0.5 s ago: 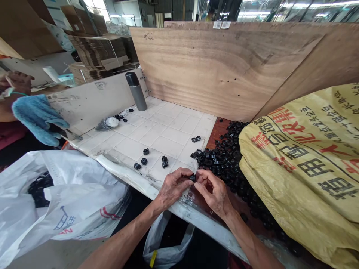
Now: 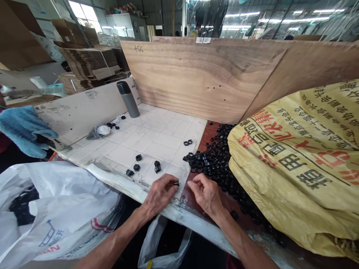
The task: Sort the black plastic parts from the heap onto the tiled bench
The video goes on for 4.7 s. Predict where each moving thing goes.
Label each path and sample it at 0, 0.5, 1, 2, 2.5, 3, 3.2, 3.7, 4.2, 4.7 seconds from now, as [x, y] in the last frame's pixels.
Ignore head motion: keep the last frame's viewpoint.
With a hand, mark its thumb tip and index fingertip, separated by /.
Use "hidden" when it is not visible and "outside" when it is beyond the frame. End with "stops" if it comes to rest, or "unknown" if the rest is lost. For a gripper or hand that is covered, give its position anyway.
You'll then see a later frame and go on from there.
black plastic part: [176, 184] [164, 173] stops
left hand: [174, 184]/[178, 180] [191, 176]/[195, 173] [183, 184]/[187, 177] [189, 187]/[189, 181] [189, 186]/[190, 180] [187, 184]/[187, 179] [188, 184]/[188, 180] [189, 186]/[189, 182] [186, 181]/[186, 176] [187, 181]/[186, 178]
right hand: [192, 182]/[195, 185] [202, 181]/[198, 179] [199, 176]/[197, 171] [191, 183]/[192, 181] [191, 183]/[192, 185] [191, 179]/[191, 180] [191, 180]/[190, 180] [192, 179]/[193, 189] [189, 182]/[192, 189] [191, 182]/[189, 180]

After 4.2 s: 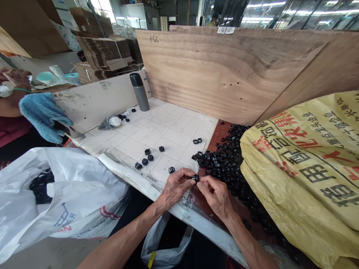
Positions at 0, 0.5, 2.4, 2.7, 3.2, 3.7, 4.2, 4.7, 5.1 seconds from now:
black plastic part: [196, 178] [197, 179] [178, 163] stops
left hand: [196, 181]/[195, 176] [197, 181]/[196, 178] [197, 181]/[195, 172] [198, 178]/[199, 173] [202, 184]/[201, 176] [204, 185]/[203, 178] [202, 183]/[201, 177] stops
right hand: [199, 182]/[201, 190] [200, 182]/[198, 180] [205, 182]/[205, 178] [208, 178]/[207, 173] [204, 181]/[202, 179] [204, 178]/[207, 188] [204, 180]/[203, 181] [204, 181]/[202, 180] [204, 182]/[202, 177]

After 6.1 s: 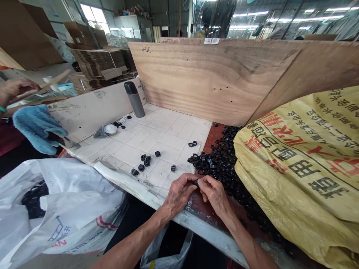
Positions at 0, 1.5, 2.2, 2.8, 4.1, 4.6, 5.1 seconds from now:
black plastic part: [196, 182] [161, 172] stops
left hand: [198, 186]/[198, 180] [199, 177]/[202, 176] [192, 186]/[196, 178] [192, 186]/[196, 174] [189, 192]/[191, 182] unknown
right hand: [199, 179]/[200, 188] [208, 179]/[205, 174] [199, 180]/[199, 179] [198, 183]/[195, 179] unknown

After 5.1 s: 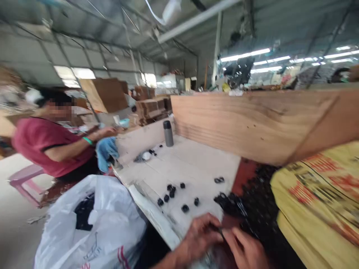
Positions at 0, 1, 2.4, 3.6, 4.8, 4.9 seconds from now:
black plastic part: [220, 231] [220, 223] [194, 210] stops
left hand: [224, 238]/[220, 229] [222, 229]/[219, 222] [214, 210]/[222, 195] [211, 222]/[218, 219] [212, 227]/[218, 216] [213, 225]/[218, 218]
right hand: [224, 233]/[222, 238] [226, 229]/[226, 237] [239, 228]/[237, 219] [234, 249]/[227, 238] [248, 232]/[240, 215] [246, 231]/[238, 220]

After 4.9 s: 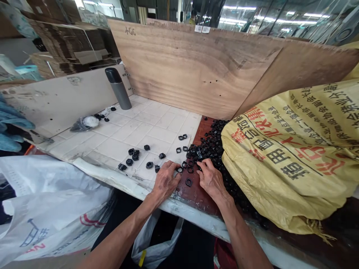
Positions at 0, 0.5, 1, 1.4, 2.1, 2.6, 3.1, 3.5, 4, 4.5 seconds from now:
left hand: [177, 173]/[181, 167] [179, 175]/[183, 169] [182, 171]/[183, 166] [184, 174]/[185, 168] [183, 172]/[183, 168] [186, 176]/[186, 167] [186, 176]/[187, 170] stops
right hand: [201, 170]/[197, 164] [200, 170]/[198, 166] [194, 170]/[192, 165] [191, 175]/[189, 170] [189, 176]/[188, 173] [189, 175]/[188, 172] [189, 173]/[187, 173] [189, 173]/[186, 172] [191, 172]/[187, 167] [186, 176]/[188, 178]

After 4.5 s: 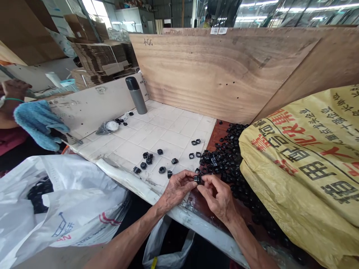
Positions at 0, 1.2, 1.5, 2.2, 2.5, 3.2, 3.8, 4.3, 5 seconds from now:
black plastic part: [198, 179] [181, 175] [175, 169] stops
black plastic part: [204, 193] [204, 193] [203, 193] [198, 184] [199, 184] [198, 186] [197, 187] [197, 185] [197, 184]
left hand: [199, 183]/[199, 177] [182, 179]/[186, 172] [202, 197]/[205, 188] [201, 191]/[199, 180] [201, 191]/[199, 181] [201, 192]/[200, 182] [201, 190]/[200, 182] [200, 190]/[198, 181] [199, 188]/[196, 180]
right hand: [200, 185]/[201, 188] [217, 176]/[218, 177] [214, 179]/[212, 179] [204, 185]/[201, 181] [203, 185]/[202, 177] [203, 186]/[201, 185] [204, 187]/[197, 184] [202, 185]/[201, 186] [201, 186]/[201, 190]

